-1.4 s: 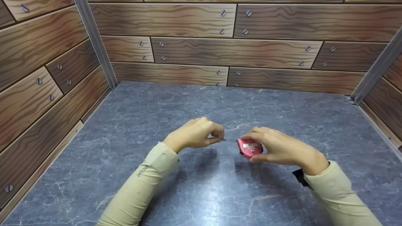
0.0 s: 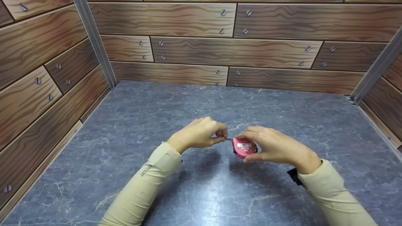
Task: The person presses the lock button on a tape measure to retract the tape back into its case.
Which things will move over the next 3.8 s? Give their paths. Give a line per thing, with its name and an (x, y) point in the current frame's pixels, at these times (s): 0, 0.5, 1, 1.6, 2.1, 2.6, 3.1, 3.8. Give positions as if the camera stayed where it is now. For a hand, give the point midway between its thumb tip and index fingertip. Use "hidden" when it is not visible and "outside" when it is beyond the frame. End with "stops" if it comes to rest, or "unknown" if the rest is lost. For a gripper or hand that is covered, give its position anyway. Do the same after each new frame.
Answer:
red tape measure: (244, 148) (244, 148) (243, 149) (244, 148) (248, 146) (258, 139) (266, 136) (269, 136)
right hand: (245, 153) (244, 153) (244, 153) (245, 153) (247, 150) (257, 144) (265, 140) (267, 140)

